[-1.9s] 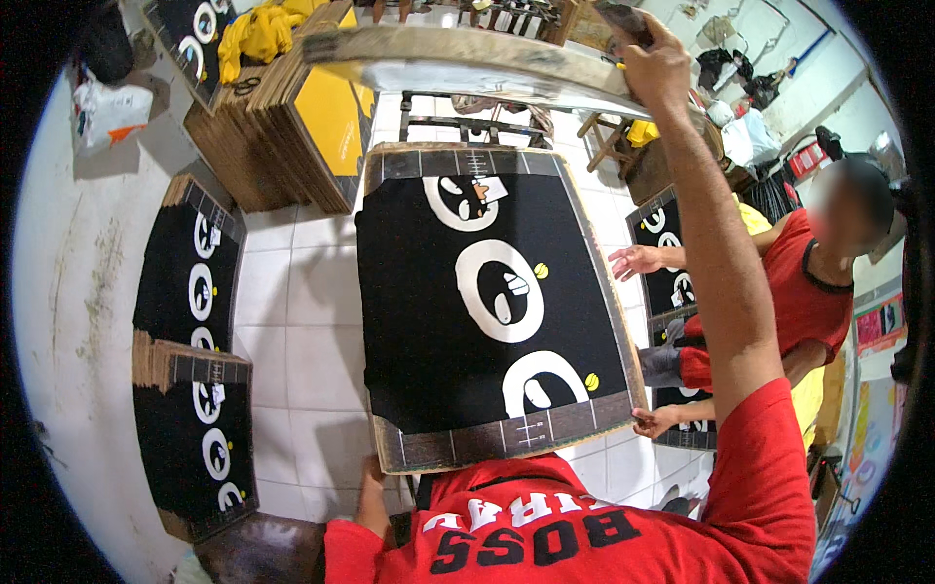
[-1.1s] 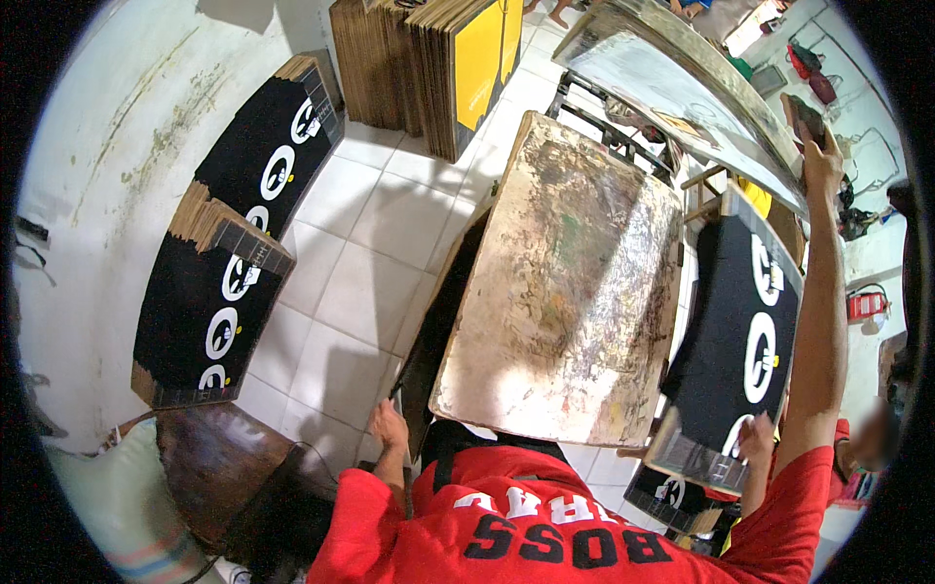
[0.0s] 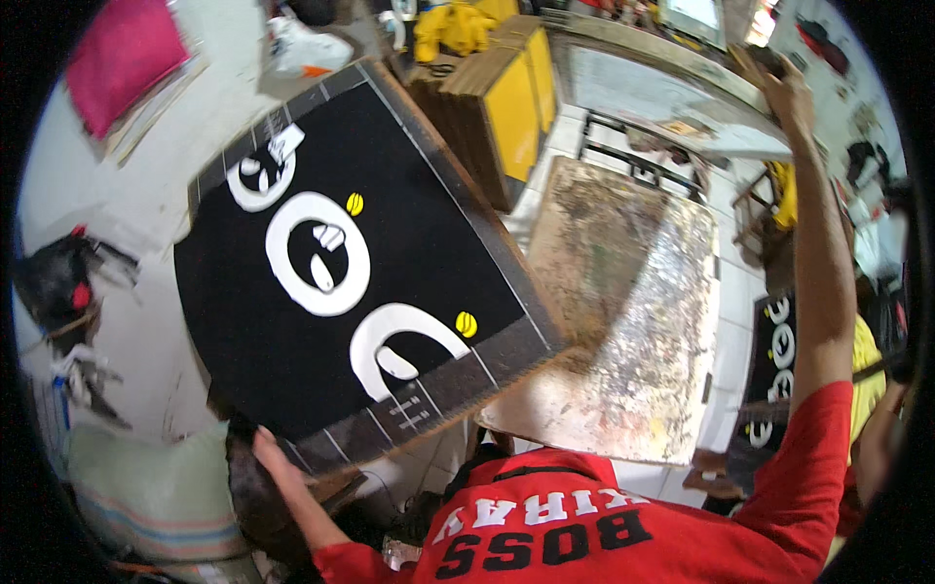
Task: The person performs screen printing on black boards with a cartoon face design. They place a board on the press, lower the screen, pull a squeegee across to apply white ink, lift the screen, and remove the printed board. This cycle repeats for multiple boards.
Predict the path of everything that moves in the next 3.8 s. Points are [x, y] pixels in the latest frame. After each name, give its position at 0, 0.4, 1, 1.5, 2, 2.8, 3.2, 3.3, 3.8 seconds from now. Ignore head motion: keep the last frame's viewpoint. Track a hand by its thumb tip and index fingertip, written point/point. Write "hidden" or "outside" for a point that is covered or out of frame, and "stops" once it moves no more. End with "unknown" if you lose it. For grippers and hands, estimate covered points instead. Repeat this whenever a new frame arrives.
hinged screen printing frame: [672, 91] [673, 97] [669, 102] [654, 96] [649, 101] [669, 172] [617, 249] [614, 251] [601, 258]
small squeegee: [760, 63] [770, 79] hidden hidden hidden [742, 153] [652, 280] [648, 263] [634, 248]
board with black cartoon-print fabric: [358, 270] [535, 325] [591, 330] [601, 328] [601, 329] [614, 324] stops
left hand: [257, 424]/[266, 421] [400, 396]/[398, 407] [479, 396]/[453, 373] [492, 396]/[461, 376] [488, 395]/[458, 376] [533, 304]/[504, 275] [511, 304]/[515, 325] [522, 319]/[518, 338] [558, 360]/[557, 333]
right hand: [751, 59]/[767, 50] [752, 61]/[766, 63] [759, 64]/[772, 55] [748, 39]/[761, 37] [756, 34]/[764, 27] [745, 185]/[750, 156] [655, 300]/[658, 275] [652, 279]/[652, 260] [640, 254]/[637, 250]

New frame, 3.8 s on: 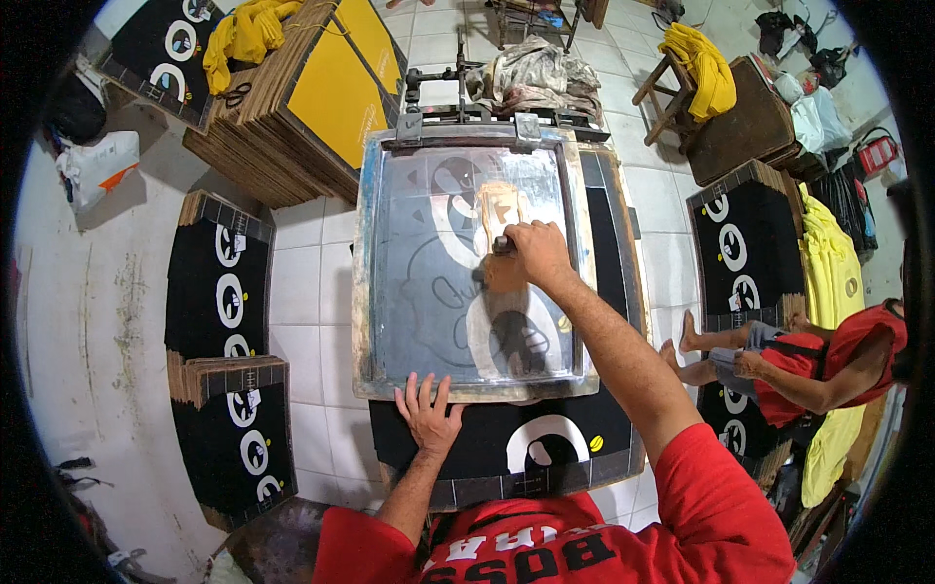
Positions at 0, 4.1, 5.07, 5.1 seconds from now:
small squeegee: [510, 242] hidden [517, 270] [516, 266]
left hand: [461, 402]/[447, 379] [505, 192]/[489, 162] [432, 411]/[418, 416] [436, 411]/[421, 409]

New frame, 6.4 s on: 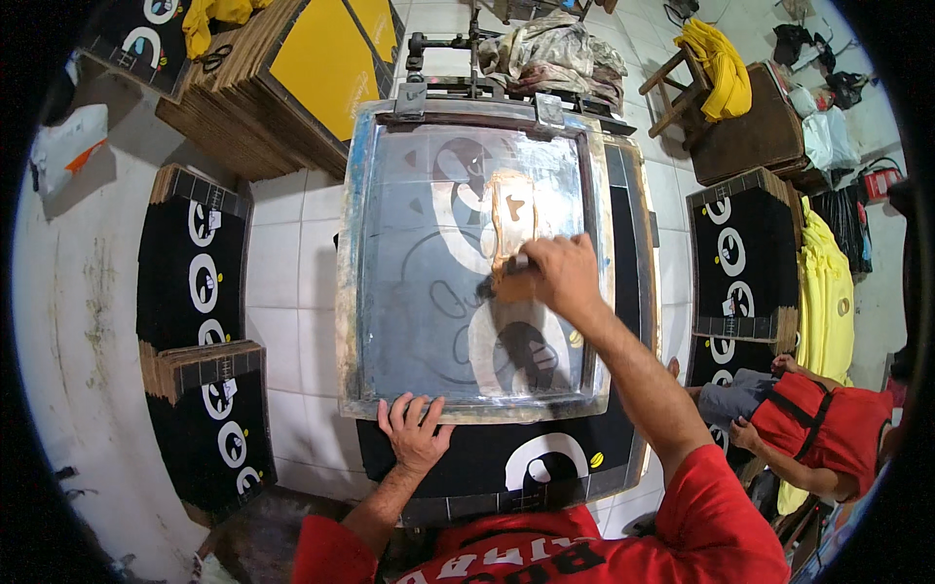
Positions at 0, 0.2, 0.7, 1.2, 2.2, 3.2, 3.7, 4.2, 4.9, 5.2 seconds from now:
hinged screen printing frame: [475, 263] [472, 260] [472, 260] [472, 260] [472, 260] [473, 258] [508, 185] [525, 7] [589, 5] outside
small squeegee: [522, 266] [520, 176] [521, 173] [524, 198] [525, 162] [543, 323] [771, 223] hidden hidden hidden
board with black cartoon-print fabric: hidden hidden hidden hidden hidden hidden hidden hidden [404, 383] [377, 371]
left hand: [448, 420]/[440, 401] [449, 420]/[441, 400] [450, 420]/[445, 400] [452, 420]/[444, 401] [453, 417]/[444, 398] [455, 412]/[436, 390] [437, 417]/[352, 373] [388, 462]/[393, 466] [410, 476]/[404, 471] [355, 462]/[354, 465]
right hand: [530, 266]/[528, 253] [526, 194]/[522, 175] [533, 189]/[527, 173] [534, 214]/[532, 199] [530, 176]/[529, 162] [554, 350]/[548, 319] [753, 288]/[791, 250] unknown

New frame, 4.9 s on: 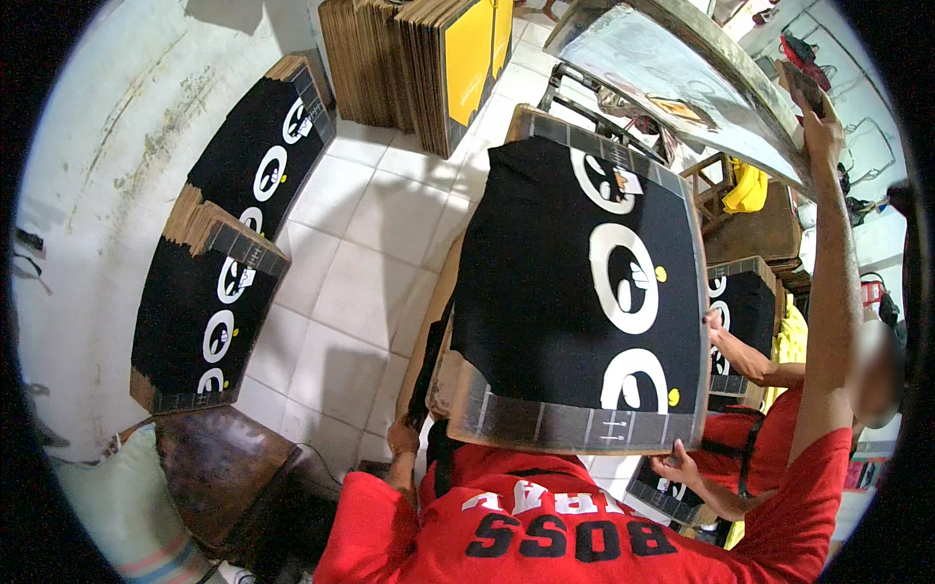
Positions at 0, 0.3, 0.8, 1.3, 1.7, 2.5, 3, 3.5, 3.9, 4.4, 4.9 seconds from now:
hinged screen printing frame: [687, 88] [687, 84] [681, 75] [689, 69] [673, 62] [669, 48] [679, 96] [585, 213] [566, 219] stops
small squeegee: [801, 88] [803, 73] [808, 73] hidden hidden hidden [794, 97] [644, 245] [607, 219] [611, 193] [614, 195]
board with black cartoon-print fabric: [431, 336] [433, 298] [322, 245] [291, 219] [512, 292] [560, 293] [572, 291] stops
left hand: [411, 426]/[405, 420] [383, 375]/[379, 379] [196, 368]/[181, 364] [162, 444]/[172, 445] [372, 372]/[360, 396] [450, 376]/[421, 368] [475, 337]/[441, 311] [463, 254]/[472, 277] [525, 325]/[514, 287] [517, 333]/[517, 299] [523, 333]/[523, 296]
right hand: [798, 90]/[806, 81] [799, 74]/[809, 66] [797, 57]/[804, 58] [792, 54]/[799, 51] [793, 72]/[800, 62] [802, 55]/[803, 49] [792, 104]/[797, 91] [646, 265]/[651, 238] [611, 230]/[610, 217] [611, 203]/[613, 192] [615, 200]/[617, 190]

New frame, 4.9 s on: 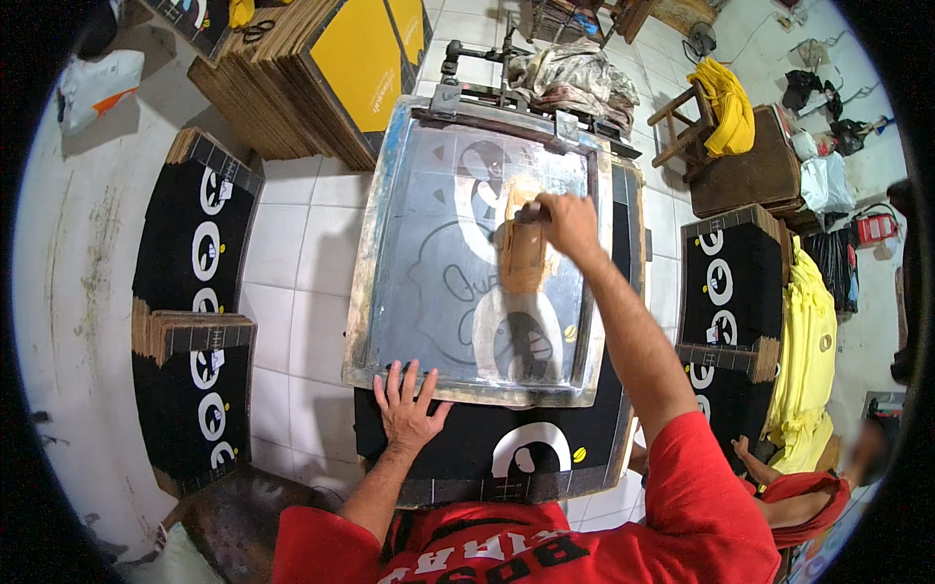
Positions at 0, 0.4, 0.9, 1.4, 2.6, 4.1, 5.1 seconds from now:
hinged screen printing frame: [479, 255] [479, 255] [479, 255] [479, 255] [571, 47] [578, 8] [573, 24]
small squeegee: [536, 212] [539, 233] [536, 184] [535, 252] [815, 44] outside hidden
board with black cartoon-print fabric: hidden hidden hidden hidden hidden [317, 331] [500, 331]
left hand: [446, 402]/[434, 372] [447, 402]/[436, 370] [447, 402]/[435, 369] [447, 395]/[433, 365] [389, 456]/[385, 446] [267, 488]/[274, 498] [389, 455]/[356, 442]
right hand: [537, 219]/[539, 204] [543, 243]/[544, 230] [540, 199]/[542, 183] [542, 260]/[537, 251] [799, 54]/[815, 31] outside unknown

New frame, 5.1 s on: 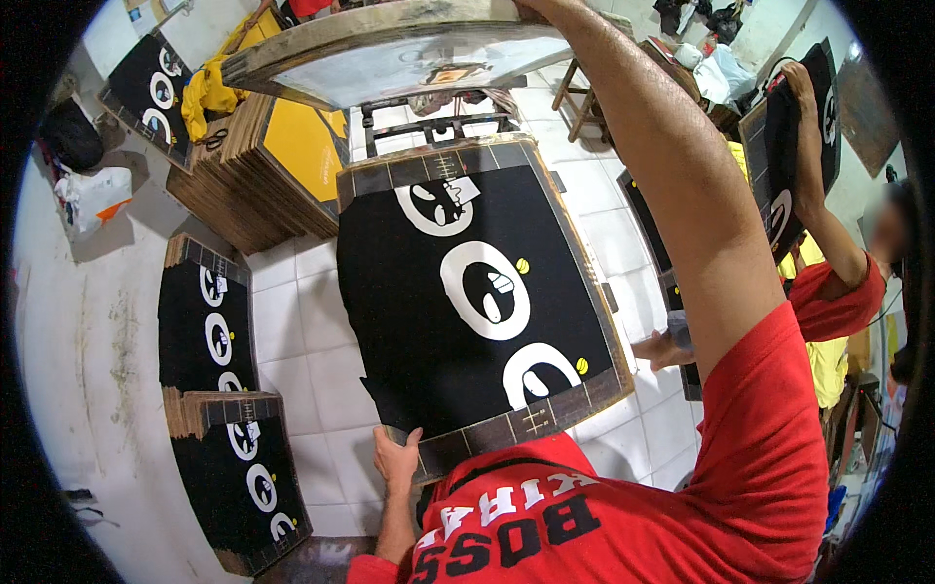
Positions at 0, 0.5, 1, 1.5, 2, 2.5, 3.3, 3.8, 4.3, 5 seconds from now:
hinged screen printing frame: [416, 55] [407, 51] [434, 118] [440, 235] [437, 244] stops
small squeegee: hidden hidden [507, 28] [487, 231] [469, 214] [448, 195] [463, 190] [461, 183] [476, 220] [474, 234]
left hand: [419, 430]/[388, 430] [419, 427]/[381, 426] [400, 368]/[363, 363] [373, 343]/[397, 352] [449, 362]/[428, 337] [451, 362]/[430, 340] [458, 359]/[436, 335] stops
right hand: outside outside [513, 43]/[512, 18] [498, 245]/[487, 224] [477, 215]/[469, 211] [455, 201]/[442, 198] [469, 194]/[466, 188] [467, 185]/[461, 177] [483, 219]/[479, 209] [487, 235]/[481, 227]

